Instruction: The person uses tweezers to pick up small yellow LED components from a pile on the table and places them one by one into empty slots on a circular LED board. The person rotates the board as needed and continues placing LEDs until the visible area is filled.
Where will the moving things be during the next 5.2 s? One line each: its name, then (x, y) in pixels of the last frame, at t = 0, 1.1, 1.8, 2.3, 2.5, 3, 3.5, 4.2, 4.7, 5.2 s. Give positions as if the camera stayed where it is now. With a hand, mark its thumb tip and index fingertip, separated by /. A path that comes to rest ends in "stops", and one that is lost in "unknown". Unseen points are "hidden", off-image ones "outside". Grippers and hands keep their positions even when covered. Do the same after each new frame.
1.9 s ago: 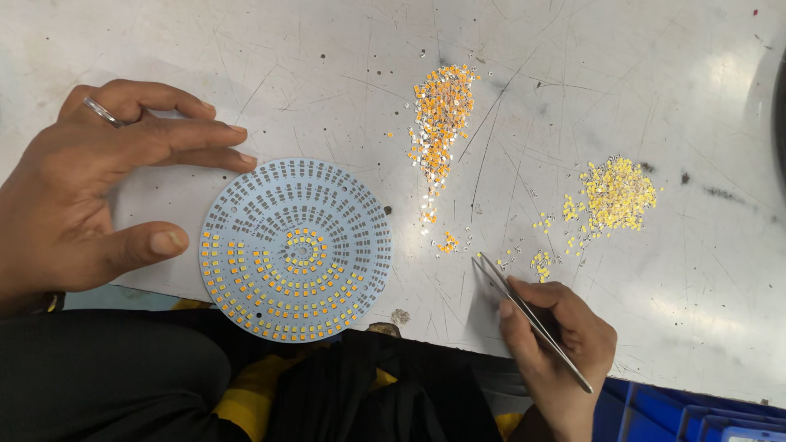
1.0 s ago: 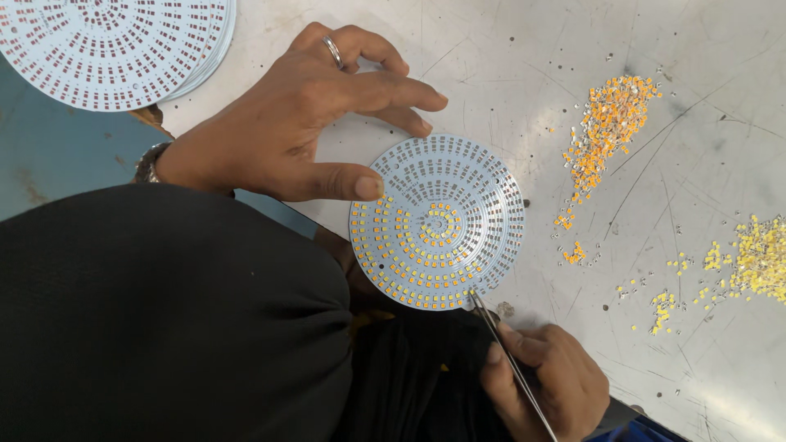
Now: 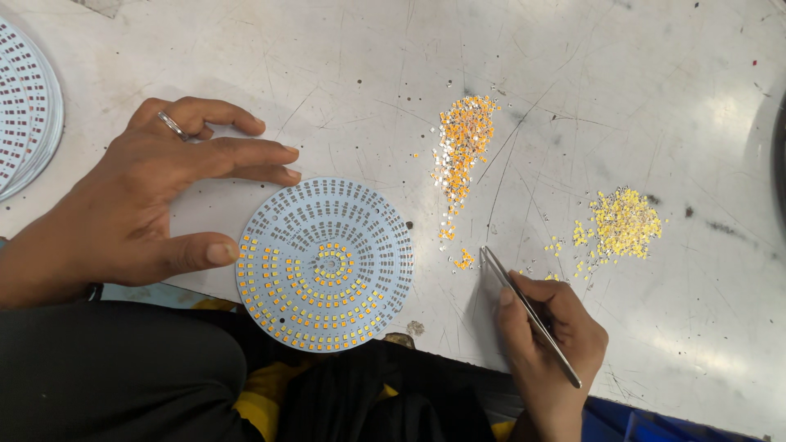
metal tweezers: (533, 317) (539, 331) (536, 332) (552, 343) (543, 335) (546, 326) (540, 324) (493, 347) (471, 365) (557, 337)
left hand: (243, 258)/(285, 155) (242, 259)/(281, 155) (246, 258)/(284, 158) (247, 257)/(286, 157) (247, 257)/(286, 158) (249, 254)/(288, 154) (253, 256)/(293, 156) (281, 256)/(315, 146) (281, 258)/(316, 148) (261, 256)/(295, 150)
right hand: (510, 294)/(517, 285) (515, 302)/(526, 294) (511, 303)/(522, 297) (528, 308)/(538, 303) (517, 304)/(530, 300) (518, 298)/(530, 288) (514, 297)/(528, 288) (459, 335)/(465, 318) (440, 343)/(456, 337) (527, 310)/(534, 301)

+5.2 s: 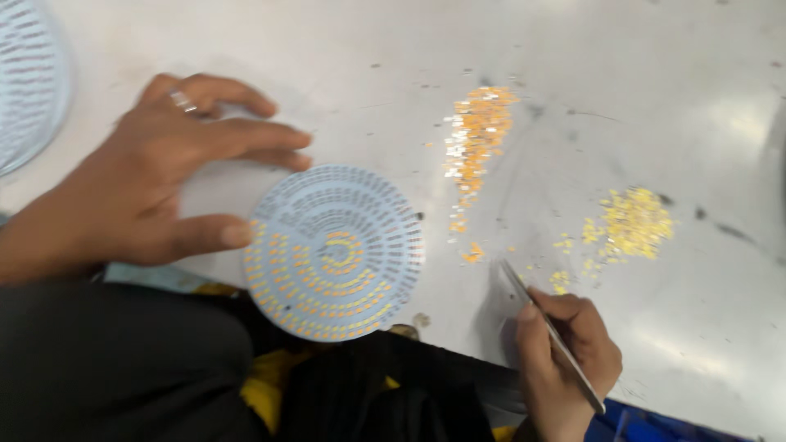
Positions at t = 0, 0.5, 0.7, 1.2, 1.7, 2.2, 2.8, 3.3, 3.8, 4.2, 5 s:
metal tweezers: (554, 336) (550, 325) (553, 322) (457, 373) (445, 384) (527, 341) (523, 337) (522, 342) (469, 377) (462, 373) (451, 380)
single orange LED chip: (512, 250) (510, 250) (507, 251) (393, 320) hidden hidden hidden hidden hidden hidden hidden
left hand: (259, 240)/(299, 134) (245, 240)/(290, 138) (251, 245)/(295, 137) (288, 239)/(321, 132) (276, 243)/(316, 137) (251, 238)/(297, 134) (255, 237)/(299, 134) (251, 236)/(293, 137) (275, 231)/(305, 134) (267, 235)/(310, 131) (265, 234)/(309, 134)
right hand: (526, 308)/(533, 300) (530, 297)/(537, 288) (531, 297)/(540, 289) (438, 354)/(457, 355) (423, 358)/(441, 350) (501, 314)/(510, 305) (495, 313)/(506, 304) (492, 315)/(504, 304) (453, 356)/(468, 352) (437, 347)/(456, 350) (425, 354)/(444, 357)

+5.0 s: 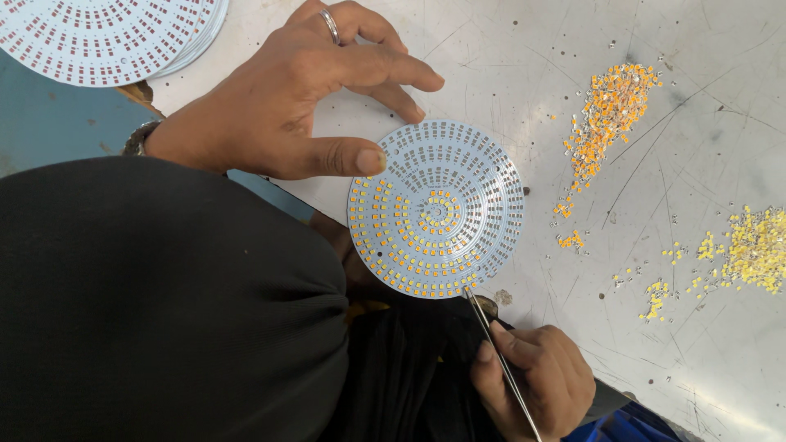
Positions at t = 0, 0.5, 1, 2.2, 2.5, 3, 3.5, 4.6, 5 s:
metal tweezers: (505, 366) (606, 349) (599, 335) (594, 357) (534, 355) (560, 356) (641, 340) (583, 334) (616, 409)
round LED board, partly filled: (436, 210) (436, 210) (436, 210) (436, 210) (436, 210) (436, 210) (436, 210) (440, 167) (432, 200)
left hand: (376, 175)/(426, 83) (362, 179)/(415, 84) (354, 178)/(404, 89) (368, 176)/(417, 82) (379, 183)/(430, 86) (383, 176)/(428, 84) (351, 70)/(388, 35) (326, 8)/(378, 10) (308, 85)/(354, 55)
right hand: (482, 334)/(502, 342) (578, 316)/(589, 313) (575, 303)/(587, 296) (560, 318)/(573, 311) (505, 331)/(520, 317) (538, 338)/(550, 322) (671, 368)/(644, 353) (590, 357)/(582, 331) (613, 421)/(580, 392)

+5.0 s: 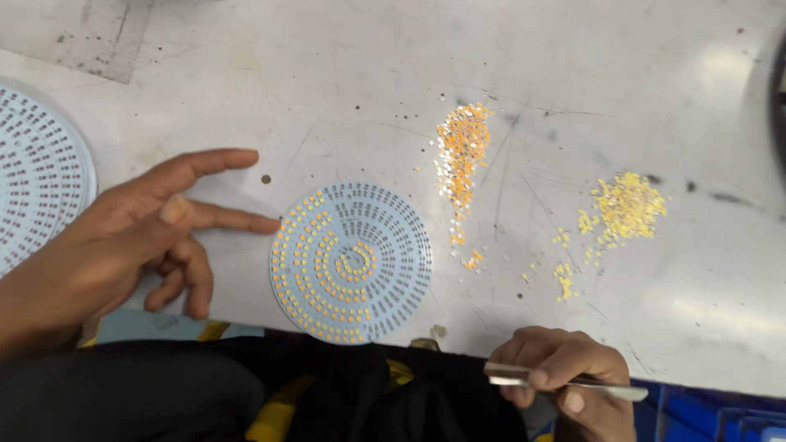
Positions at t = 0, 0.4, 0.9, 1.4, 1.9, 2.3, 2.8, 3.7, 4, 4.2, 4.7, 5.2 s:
metal tweezers: (567, 383) (524, 278) (564, 271) (528, 270) (555, 316) (564, 309) (631, 332) (528, 221) (513, 357) (530, 292) (727, 172) (732, 276)
left hand: (202, 207)/(242, 159) (233, 124)/(253, 86) (228, 142)/(239, 111) (235, 147)/(243, 112) (237, 146)/(243, 114) (235, 151)/(241, 121) (249, 217)/(242, 135) (215, 262)/(239, 159) (203, 252)/(232, 154) (180, 219)/(205, 146) (150, 189)/(188, 133) (139, 176)/(173, 144)
right hand: (569, 395)/(536, 380) (493, 294)/(470, 294) (534, 266)/(528, 251) (522, 268)/(511, 250) (539, 298)/(535, 289) (536, 286)/(539, 280) (603, 334)/(606, 296) (509, 203)/(512, 169) (491, 353)/(481, 320) (513, 307)/(491, 271) (745, 148)/(717, 134) (733, 258)/(725, 233)

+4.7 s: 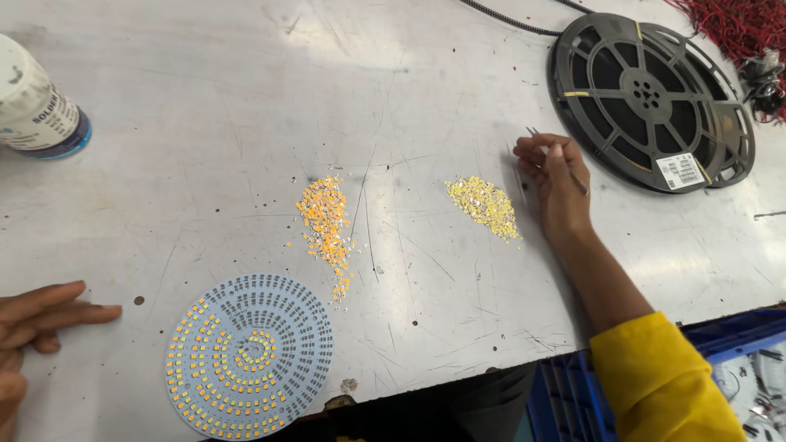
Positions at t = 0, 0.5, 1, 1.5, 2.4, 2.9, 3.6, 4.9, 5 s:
metal tweezers: (559, 161) (585, 240) (552, 271) (529, 313) (487, 302) (474, 292) (445, 274) (400, 200) (383, 177)
round LED board, partly filled: (249, 357) (249, 357) (249, 357) (300, 349) (327, 334) (320, 318) (257, 316) (261, 336) (280, 338)
pile of orange LED chips: (323, 217) (323, 217) (323, 217) (323, 217) (323, 217) (323, 217) (323, 217) (312, 190) (313, 187)
left hand: (42, 342)/(84, 273) (35, 332)/(75, 288) (38, 343)/(80, 294) (108, 356)/(190, 283) (182, 283)/(222, 269) (219, 277)/(250, 264) (166, 287)/(208, 273) (175, 294)/(217, 285) (213, 293)/(252, 285)
right hand: (561, 141)/(540, 136) (579, 225)/(567, 208) (560, 270)/(535, 245) (541, 328)/(535, 298) (527, 327)/(499, 300) (503, 307)/(480, 293) (437, 276)/(432, 234) (385, 176)/(385, 224) (363, 150)/(357, 200)

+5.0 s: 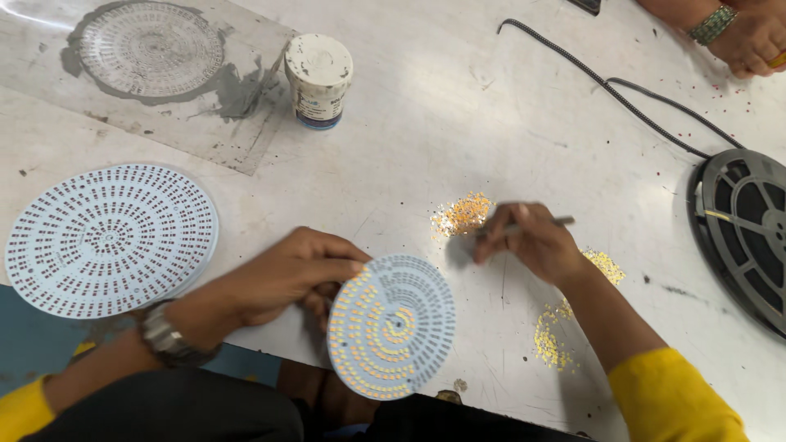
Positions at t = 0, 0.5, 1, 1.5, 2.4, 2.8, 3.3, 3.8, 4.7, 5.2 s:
metal tweezers: (526, 227) (620, 244) (498, 352) (689, 413) outside outside outside outside outside (544, 427)
round LED board, partly filled: (392, 327) (445, 317) (366, 306) (466, 320) (476, 325) (485, 328) stops
single yellow LED chip: hidden hidden hidden hidden hidden hidden (567, 389) (564, 390) (504, 386) (489, 370)
left hand: (360, 268)/(381, 274) (425, 259)/(434, 264) (344, 241)/(355, 241) (470, 254)/(439, 279) (484, 284)/(498, 239) (470, 299)/(492, 247) (457, 308)/(477, 255) (460, 307)/(475, 253) (467, 308)/(486, 249) (478, 310)/(496, 250)
right hand: (518, 200)/(491, 238) (620, 216)/(594, 235) (465, 354)/(485, 321) (717, 431)/(679, 378) outside/(664, 420) outside outside/(623, 435) (595, 429)/(607, 432) (544, 422)/(549, 414) (518, 404)/(528, 397)

